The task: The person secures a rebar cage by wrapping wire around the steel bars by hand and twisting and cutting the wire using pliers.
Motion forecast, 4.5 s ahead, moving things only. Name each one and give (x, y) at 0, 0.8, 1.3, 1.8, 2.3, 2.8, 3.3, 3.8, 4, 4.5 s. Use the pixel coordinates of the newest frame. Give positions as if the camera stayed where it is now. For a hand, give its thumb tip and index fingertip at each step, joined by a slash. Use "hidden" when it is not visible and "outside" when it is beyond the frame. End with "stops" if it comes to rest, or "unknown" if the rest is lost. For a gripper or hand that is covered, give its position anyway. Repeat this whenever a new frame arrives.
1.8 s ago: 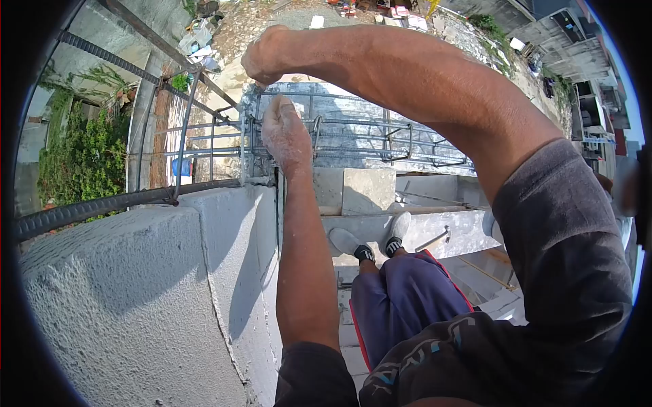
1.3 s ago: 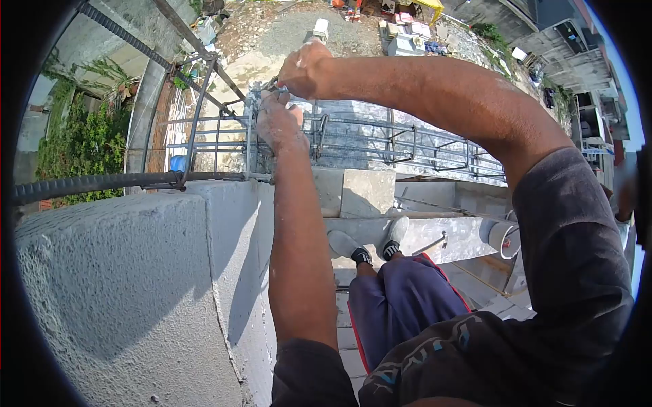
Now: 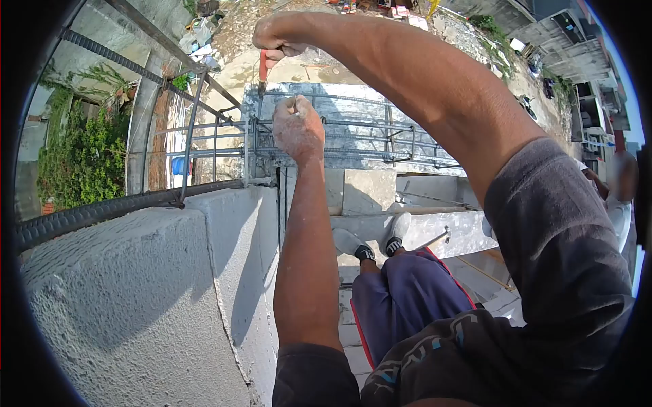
red and yellow handled pliers: (263, 69) (270, 73) (274, 71) (283, 76) (282, 71) (282, 67) (281, 63) (354, 61) (413, 97) (515, 151)
left hand: (301, 97)/(294, 99) (303, 98)/(295, 102) (268, 82)/(287, 77) (270, 74)/(282, 62) (280, 59)/(293, 49) (259, 53)/(267, 46) (258, 67)/(282, 55) (377, 54)/(371, 76) (421, 108)/(398, 125) (397, 151)/(417, 170)
right hand: (259, 55)/(258, 66) (285, 50)/(272, 54) (284, 66)/(273, 67) (285, 82)/(296, 71) (300, 82)/(296, 72) (268, 64)/(265, 57) (278, 54)/(281, 58) (384, 69)/(399, 70) (446, 109)/(457, 101) (542, 179)/(545, 172)

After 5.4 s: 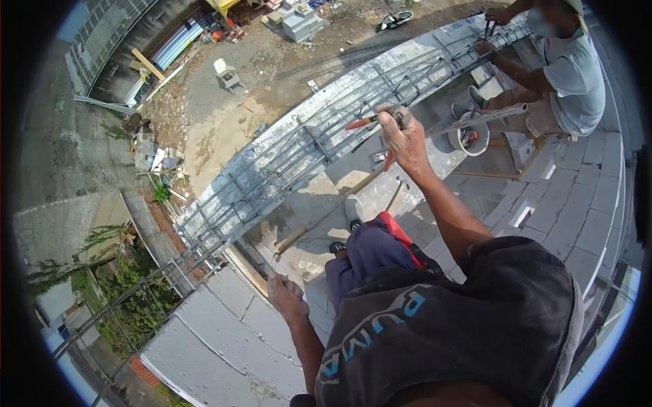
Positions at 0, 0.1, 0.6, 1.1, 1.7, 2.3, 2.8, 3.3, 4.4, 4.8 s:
red and yellow handled pliers: (379, 130) (377, 133) (355, 142) (347, 155) stops
thin steel tie wire: hidden hidden hidden (293, 283) (261, 270) (292, 284) (320, 268) (307, 291) (300, 305) (254, 289)
left hand: (269, 274)/(282, 282) (264, 281)/(278, 287) (269, 286)/(284, 289) (251, 303)/(267, 296) (265, 293)/(280, 303) (303, 292)/(326, 304) (345, 275)/(351, 276) (299, 294)/(316, 284) (297, 308)/(303, 313) (247, 295)/(253, 291)
right hand: (379, 117)/(376, 114) (358, 119)/(362, 113) (354, 141)/(352, 129) (306, 242)/(313, 252) (278, 271)/(236, 243) (239, 251)/(251, 256) (266, 272)/(279, 268) (315, 297)/(307, 292) (309, 307)/(306, 304) (263, 289)/(261, 286)

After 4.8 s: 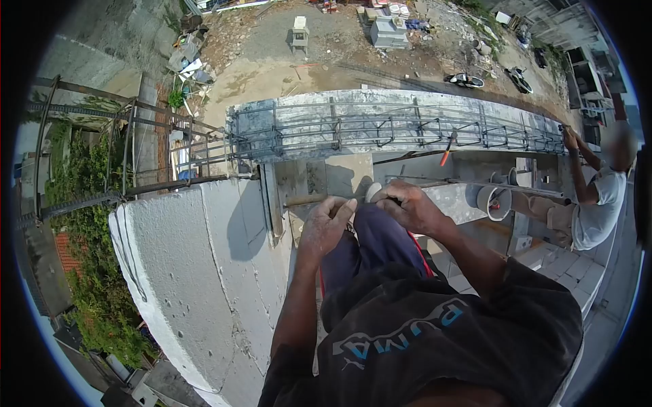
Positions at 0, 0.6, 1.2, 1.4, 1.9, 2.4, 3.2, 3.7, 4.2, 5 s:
thin steel tie wire: (363, 200) (344, 92) (354, 92) (349, 92) (336, 97) (330, 97) stops
left hand: (352, 203)/(347, 206) (293, 107)/(285, 94) (332, 103)/(327, 101) (333, 104)/(327, 101) (333, 105)/(326, 102) (323, 98)/(319, 97) (320, 111)/(317, 106) (321, 112)/(317, 107) (327, 106)/(326, 102) (325, 100)/(328, 96)
right hand: (383, 204)/(377, 201) (395, 89)/(395, 85) (377, 87)/(377, 86) (370, 84)/(368, 84) (358, 97)/(352, 97) (341, 100)/(341, 98) (339, 101)/(340, 100) (339, 100)/(337, 97) (337, 96)/(338, 96) (333, 103)/(330, 98)

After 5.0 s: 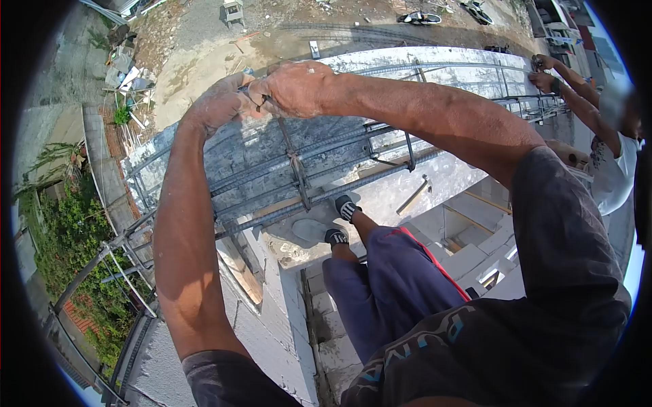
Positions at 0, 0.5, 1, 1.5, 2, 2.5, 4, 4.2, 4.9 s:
red and yellow handled pliers: (475, 152) (475, 152) (475, 152) (475, 152) (475, 152) (475, 152) (495, 150) (492, 149) (536, 22)
thin steel tie wire: (255, 92) (255, 90) (269, 89) (251, 92) (255, 87) (266, 86) (270, 100) (268, 98) (267, 95)
left hand: (255, 103)/(260, 91) (258, 108)/(255, 97) (269, 104)/(269, 95) (267, 104)/(265, 94) (271, 99)/(260, 85) (271, 100)/(253, 93) (270, 100)/(261, 105) (271, 102)/(257, 111) (272, 103)/(263, 104)
right hand: (271, 106)/(263, 96) (268, 91)/(264, 87) (274, 88)/(286, 93) (273, 100)/(267, 90) (276, 96)/(259, 92) (280, 93)/(276, 90) (485, 162)/(490, 158) (483, 151)/(483, 151) (542, 19)/outside

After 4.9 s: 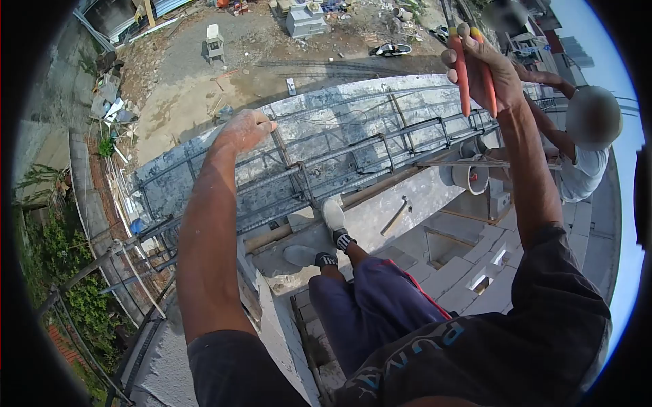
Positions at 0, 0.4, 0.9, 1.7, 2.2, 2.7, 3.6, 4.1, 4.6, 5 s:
red and yellow handled pliers: (465, 46) (317, 93) (288, 84) (286, 82) (291, 87) (283, 94) (283, 81) (289, 87) (289, 91) (290, 92)
thin steel tie wire: (271, 120) (273, 117) (261, 116) (257, 115) (241, 109) (254, 116) (259, 120) (255, 121) (257, 111) (245, 83)
left hand: (276, 126)/(266, 128) (273, 128)/(264, 132) (274, 128)/(266, 125) (273, 127)/(267, 125) (274, 130)/(269, 126) (275, 128)/(263, 129) (272, 127)/(261, 135) (265, 138)/(250, 128) (276, 135)/(268, 114) (257, 85)/(259, 85)
right hand: (474, 41)/(454, 30) (351, 92)/(331, 92) (306, 76)/(304, 75) (300, 65)/(294, 55) (310, 81)/(285, 66) (295, 93)/(310, 73) (314, 68)/(299, 54) (322, 94)/(322, 78) (314, 99)/(315, 80) (320, 114)/(320, 92)

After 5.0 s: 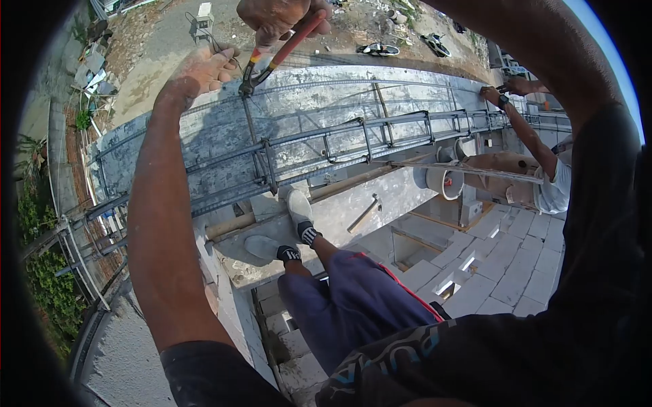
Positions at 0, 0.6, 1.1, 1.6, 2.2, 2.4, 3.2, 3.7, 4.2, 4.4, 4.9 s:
red and yellow handled pliers: (265, 61) (369, 51) (406, 138) (344, 151) (338, 138) (336, 138) (353, 142) stops
thin steel tie wire: (219, 49) (182, 60) (177, 55) (139, 204) (132, 191) (191, 148) (214, 177) (161, 100) (156, 119) stops
left hand: (231, 51)/(234, 54) (175, 52)/(181, 54) (149, 51)/(163, 47) (131, 248)/(138, 225) (182, 210)/(195, 217) (217, 200)/(214, 217) (225, 200)/(209, 206) (131, 147)/(127, 152) (141, 163)/(139, 138) (140, 158)/(143, 145) (140, 149)/(141, 151)
right hand: (294, 85)/(299, 62) (429, 76)/(433, 51) (522, 151)/(507, 144) (407, 156)/(415, 148) (368, 147)/(361, 127) (354, 154)/(346, 134) (236, 165)/(222, 161) (204, 61)/(204, 60) (169, 105)/(174, 107) (167, 103)/(165, 106) (172, 105)/(165, 107)

